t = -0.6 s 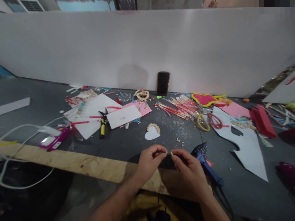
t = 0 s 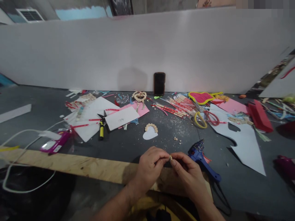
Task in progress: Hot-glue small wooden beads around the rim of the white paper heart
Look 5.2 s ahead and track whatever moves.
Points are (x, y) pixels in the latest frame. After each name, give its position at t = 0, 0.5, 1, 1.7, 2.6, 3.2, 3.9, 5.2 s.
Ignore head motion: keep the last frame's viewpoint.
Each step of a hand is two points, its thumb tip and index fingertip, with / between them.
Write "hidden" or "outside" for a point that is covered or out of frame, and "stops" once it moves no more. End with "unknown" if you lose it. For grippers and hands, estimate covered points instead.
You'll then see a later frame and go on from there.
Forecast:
small wooden bead cluster: (171, 158) (172, 159) (171, 159) (172, 165) (171, 167) (172, 168) hidden (168, 158)
left hand: (166, 156)/(170, 159) (167, 158)/(172, 162) (166, 159)/(171, 162) (172, 165)/(173, 169) (172, 165)/(172, 169) (172, 166)/(173, 168) (172, 167)/(171, 171) (163, 144)/(166, 138)
right hand: (171, 160)/(169, 158) (172, 162)/(170, 159) (172, 162)/(169, 159) (176, 169)/(171, 164) (176, 170)/(171, 164) (177, 170)/(172, 165) (175, 172)/(169, 165) (178, 163)/(173, 155)

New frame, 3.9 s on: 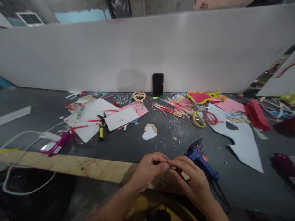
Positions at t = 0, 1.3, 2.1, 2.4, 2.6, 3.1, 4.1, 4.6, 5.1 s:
blue hot glue gun: (199, 157) (199, 157) (200, 156) (220, 157) (210, 158) (202, 160) (198, 161) stops
small wooden bead: hidden hidden hidden hidden (173, 138) (172, 144) stops
left hand: (171, 165)/(170, 169) (162, 144)/(165, 137) (173, 137)/(176, 139) (173, 137)/(175, 139) (172, 137)/(172, 138) (173, 141)/(172, 140) (172, 144)/(171, 144) stops
right hand: (174, 170)/(168, 163) (177, 162)/(172, 154) (200, 162)/(200, 153) (218, 165)/(212, 158) (206, 165)/(201, 161) (199, 169)/(194, 162) (196, 172)/(191, 167) (196, 171)/(192, 165) (195, 172)/(191, 164)

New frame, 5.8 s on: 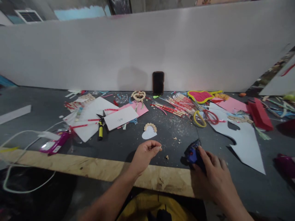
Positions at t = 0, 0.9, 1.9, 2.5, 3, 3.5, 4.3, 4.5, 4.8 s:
small wooden bead cluster: (167, 157) (167, 156) (170, 161) (168, 164) stops
small wooden bead: (161, 148) (163, 154) (166, 158) hidden hidden hidden hidden hidden hidden
left hand: (160, 146)/(160, 147) (161, 153)/(163, 153) (164, 158)/(168, 155) (169, 163)/(169, 167) (170, 163)/(169, 166) (171, 165)/(169, 166) (168, 163)/(168, 166) (170, 166)/(169, 167) (170, 166)/(169, 169)
right hand: (197, 162)/(199, 147) (169, 157)/(167, 157) (174, 162)/(170, 161) (174, 165)/(169, 163) (173, 166)/(169, 162) (172, 170)/(169, 165) (174, 167)/(169, 164) stops

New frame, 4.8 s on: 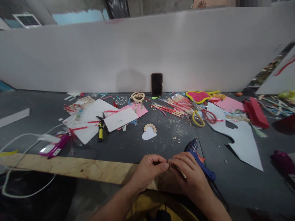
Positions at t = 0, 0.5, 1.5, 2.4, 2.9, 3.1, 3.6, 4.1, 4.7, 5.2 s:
small wooden bead cluster: (170, 165) (169, 165) (169, 166) (170, 166) (170, 167) (172, 165) (171, 169) (171, 165) (167, 162) (164, 159)
left hand: (170, 165)/(169, 168) (171, 165)/(170, 167) (170, 164)/(169, 167) (169, 162)/(168, 171) (171, 166)/(169, 171) (171, 165)/(170, 169) (172, 170)/(168, 170) (172, 164)/(170, 169) (171, 164)/(170, 168) (164, 157)/(166, 161)

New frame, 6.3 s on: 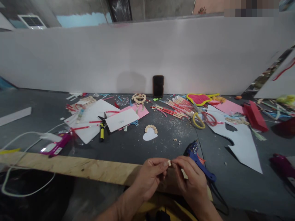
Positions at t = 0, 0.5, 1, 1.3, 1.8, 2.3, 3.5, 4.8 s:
small wooden bead cluster: (169, 163) (165, 158) (168, 165) (168, 163) (164, 154) (166, 156) (178, 167) (174, 172)
left hand: (170, 163)/(171, 167) (166, 157)/(168, 161) (169, 163)/(170, 168) (169, 162)/(170, 166) (165, 154)/(168, 155) (167, 156)/(168, 157) (177, 164)/(175, 169) (176, 171)/(173, 171)
right hand: (176, 165)/(172, 163) (200, 159)/(198, 171) (176, 166)/(174, 167) (191, 159)/(188, 171) (170, 170)/(168, 167) (221, 169)/(217, 173) (180, 171)/(177, 165) (178, 173)/(172, 168)

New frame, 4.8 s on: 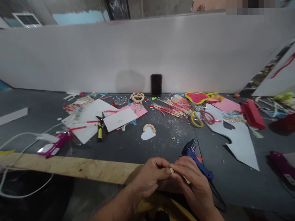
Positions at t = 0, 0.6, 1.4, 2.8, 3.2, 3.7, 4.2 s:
left hand: (173, 170)/(171, 169) (173, 166)/(173, 168) (173, 164)/(173, 167) (172, 166)/(169, 168) (172, 166)/(170, 169) (171, 167)/(170, 169) (155, 153)/(156, 152)
right hand: (175, 172)/(169, 166) (177, 169)/(172, 163) (177, 168)/(173, 164) (175, 169)/(171, 162) (175, 169)/(171, 165) (173, 170)/(169, 167) (165, 156)/(162, 156)

